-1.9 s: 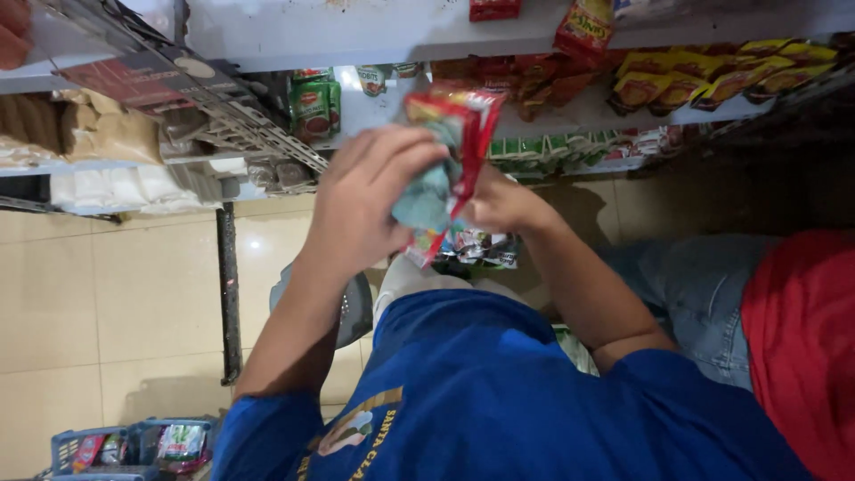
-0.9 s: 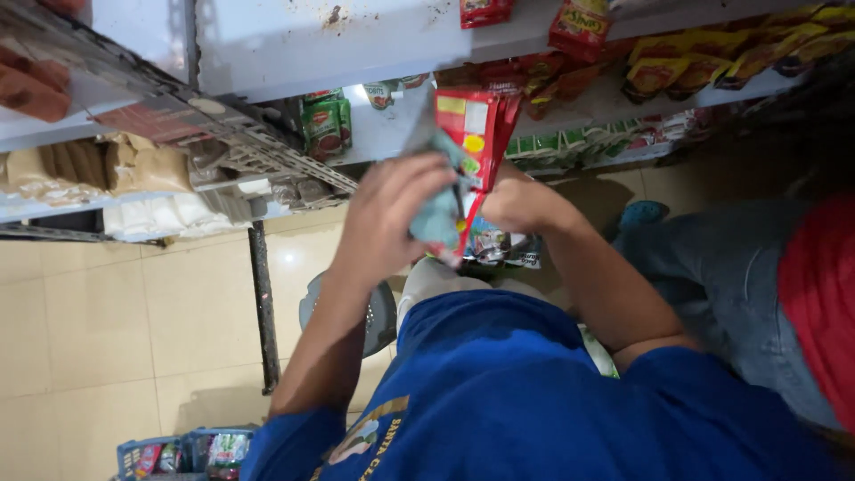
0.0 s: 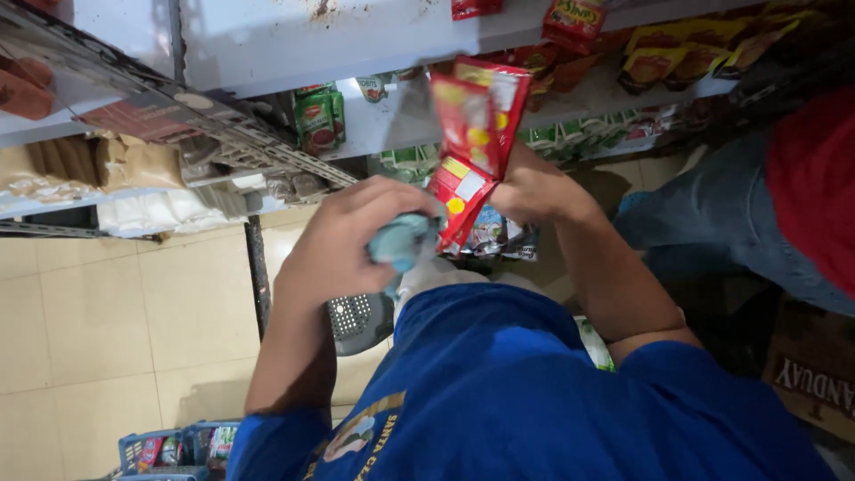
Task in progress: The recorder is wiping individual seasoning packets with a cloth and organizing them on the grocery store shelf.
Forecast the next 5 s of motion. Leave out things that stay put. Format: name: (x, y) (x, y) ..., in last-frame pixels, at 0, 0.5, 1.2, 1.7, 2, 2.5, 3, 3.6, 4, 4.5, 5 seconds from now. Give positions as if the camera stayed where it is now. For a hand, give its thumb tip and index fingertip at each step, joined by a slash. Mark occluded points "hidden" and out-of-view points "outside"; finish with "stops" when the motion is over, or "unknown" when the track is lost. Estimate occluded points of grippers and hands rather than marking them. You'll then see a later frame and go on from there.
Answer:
blue-green cloth: (402, 242) (437, 239) (404, 214) (433, 222) (416, 235) (393, 263) (442, 212) (380, 151) (374, 207) (385, 239) (420, 220)
bunch of red seasoning packets: (476, 158) (464, 149) (463, 165) (485, 143) (458, 173) (470, 181) (462, 213) (440, 224) (442, 226) (459, 197) (441, 193)
left hand: (397, 259)/(428, 207) (426, 248)/(461, 200) (415, 228)/(421, 170) (433, 245)/(456, 191) (413, 250)/(435, 198) (381, 278)/(415, 227) (439, 235)/(459, 185) (393, 177)/(391, 117) (392, 229)/(391, 173) (381, 267)/(401, 206) (394, 242)/(433, 188)
right hand: (472, 195)/(441, 158) (446, 207)/(429, 175) (463, 197)/(440, 173) (486, 196)/(478, 194) (460, 217)/(445, 205) (457, 217)/(435, 179) (481, 214)/(490, 235) (469, 254)/(432, 222) (473, 231)/(427, 185) (473, 192)/(443, 148) (449, 235)/(422, 209)

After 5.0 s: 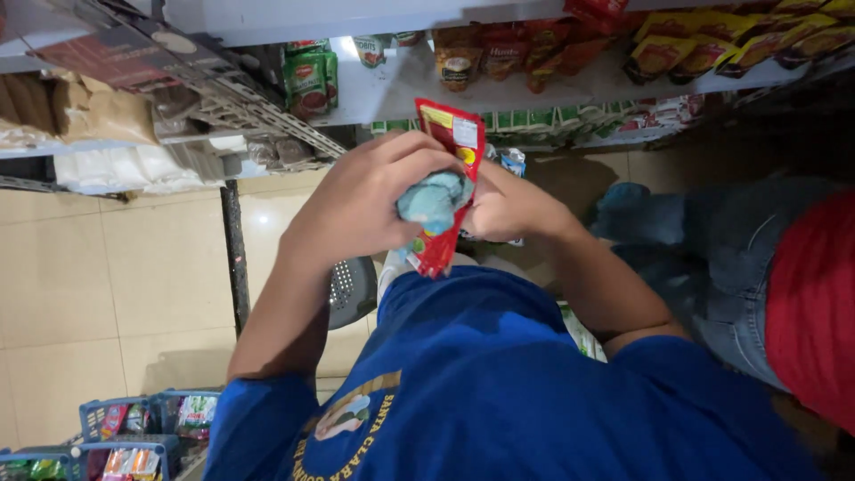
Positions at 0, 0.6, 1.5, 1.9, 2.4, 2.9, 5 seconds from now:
blue-green cloth: (434, 200) (427, 214) (449, 240) (451, 215) (424, 218) (385, 202) (446, 228)
bunch of red seasoning packets: (452, 174) (449, 165) (486, 162) (502, 163) outside hidden hidden
left hand: (405, 222)/(452, 167) (405, 233)/(444, 182) (445, 256)/(473, 208) (451, 228)/(472, 177) (422, 243)/(442, 191) (382, 229)/(400, 181) (432, 217)/(431, 216)
right hand: (457, 218)/(431, 190) (457, 199)/(430, 164) (508, 184)/(462, 98) (522, 168)/(479, 105) outside outside unknown

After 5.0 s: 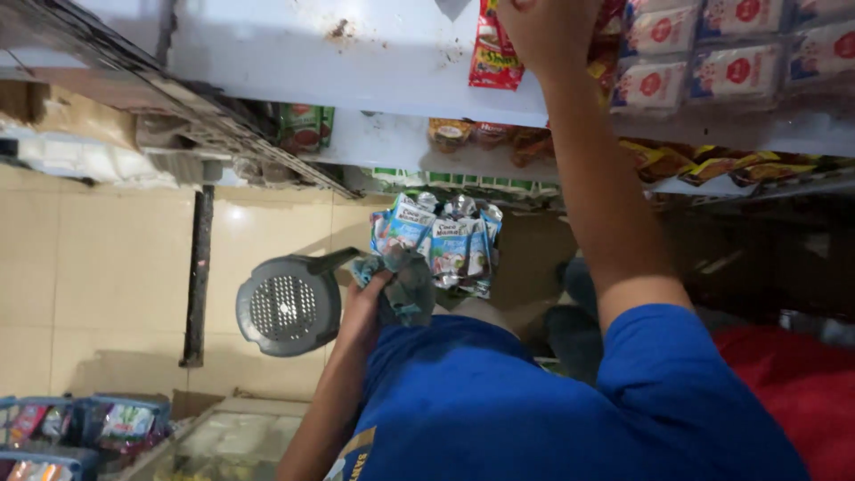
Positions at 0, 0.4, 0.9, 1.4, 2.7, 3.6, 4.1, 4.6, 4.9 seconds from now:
blue-green cloth: (402, 282) (359, 212) (264, 236) (190, 219) (208, 229) (124, 132) (160, 202) (214, 257) (197, 275)
bunch of red seasoning packets: hidden (393, 93) (298, 133) (314, 132) (312, 187) (285, 199) (294, 188) (297, 185) (330, 185)
left hand: (389, 270)/(390, 267) (346, 213)/(346, 199) (309, 234)/(262, 189) (219, 206)/(172, 166) (208, 246)/(231, 203) (161, 142)/(121, 88) (202, 193)/(146, 162) (247, 265)/(223, 217) (208, 292)/(219, 243)

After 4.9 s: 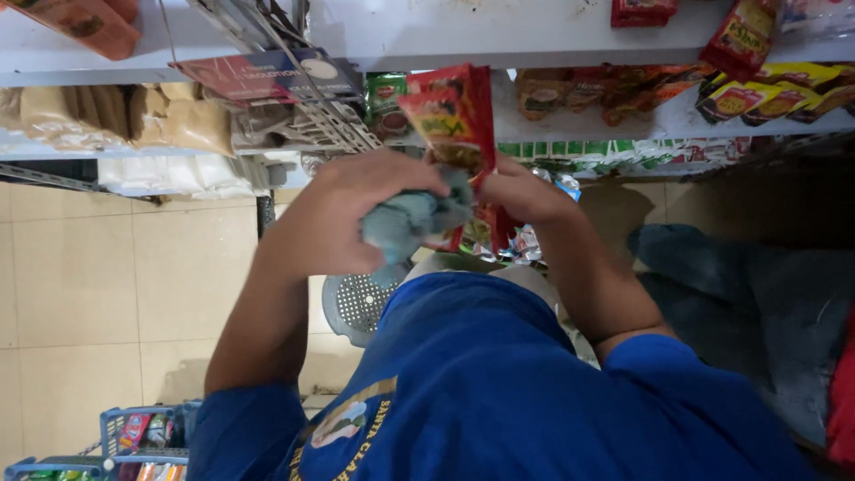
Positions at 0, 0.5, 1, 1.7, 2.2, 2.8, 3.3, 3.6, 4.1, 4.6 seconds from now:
blue-green cloth: (412, 224) (474, 239) (441, 197) (490, 227) (449, 214) (415, 202) (318, 202) (360, 202) (403, 214) (415, 218)
bunch of red seasoning packets: (461, 154) (494, 129) (500, 205) (495, 198) (469, 176) (441, 170) (436, 192) (436, 198) (435, 195) (449, 195)
left hand: (411, 244)/(443, 189) (481, 251)/(494, 204) (468, 192)/(444, 148) (483, 254)/(507, 192) (436, 243)/(463, 181) (405, 238)/(427, 167) (357, 229)/(333, 155) (386, 223)/(369, 165) (388, 238)/(421, 179) (406, 252)/(435, 189)
right hand: (478, 186)/(462, 173) (499, 161)/(462, 139) (534, 231)/(482, 203) (513, 223)/(484, 216) (496, 200)/(468, 192) (464, 199)/(429, 177) (468, 202)/(426, 185) (459, 206)/(411, 170) (451, 218)/(424, 204) (475, 203)/(441, 189)

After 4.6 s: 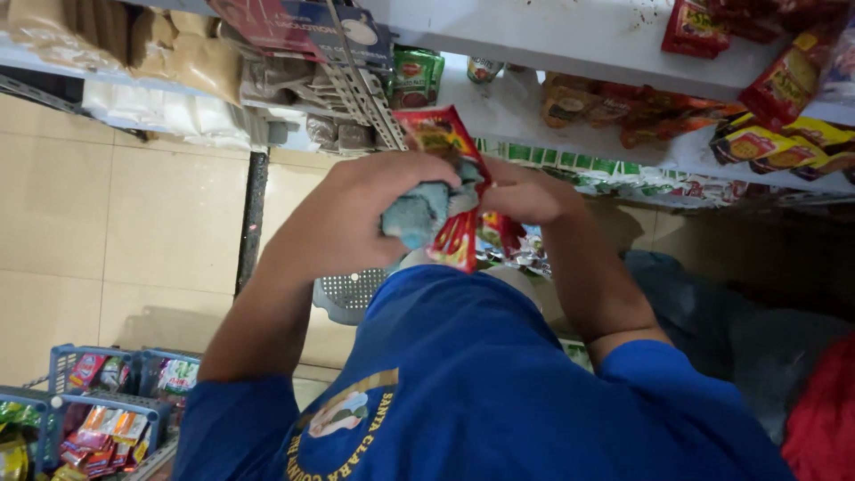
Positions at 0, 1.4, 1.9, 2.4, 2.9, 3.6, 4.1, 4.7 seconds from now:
blue-green cloth: (425, 210) (524, 263) (524, 260) (511, 244) (523, 206) (508, 190) (532, 194) (551, 221)
bunch of red seasoning packets: (457, 190) (546, 277) (546, 268) (532, 142) (580, 115) (587, 96) (579, 104) (582, 102)
left hand: (408, 243)/(451, 184) (479, 287)/(559, 237) (495, 282)/(557, 233) (504, 265)/(535, 219) (549, 217)/(542, 175) (539, 200)/(520, 166) (549, 212)/(559, 160) (553, 248)/(577, 214)
right hand: (482, 203)/(450, 183) (550, 268)/(522, 156) (554, 254)/(515, 161) (553, 138)/(511, 136) (580, 116)/(538, 108) (600, 75)/(562, 72) (601, 82)/(544, 70) (611, 78)/(563, 66)

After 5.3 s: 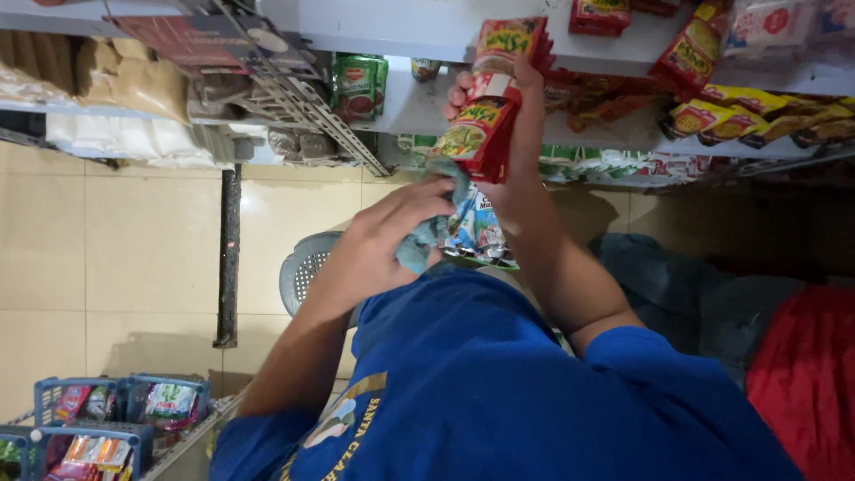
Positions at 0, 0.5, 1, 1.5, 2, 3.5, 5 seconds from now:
blue-green cloth: (432, 224) (414, 202) (437, 211) (414, 178) (437, 214) (450, 232) (446, 209)
bunch of red seasoning packets: (494, 100) (467, 118) (481, 115) (468, 124) (471, 112) (500, 105) (468, 129)
left hand: (443, 247)/(450, 207) (427, 225)/(439, 178) (444, 224)/(454, 182) (430, 197)/(433, 152) (446, 226)/(455, 183) (470, 246)/(471, 213) (457, 227)/(468, 192)
right hand: (518, 64)/(479, 63) (463, 101)/(440, 95) (498, 82)/(456, 91) (475, 109)/(449, 94) (473, 101)/(447, 87) (519, 77)/(494, 78) (490, 122)/(470, 108)

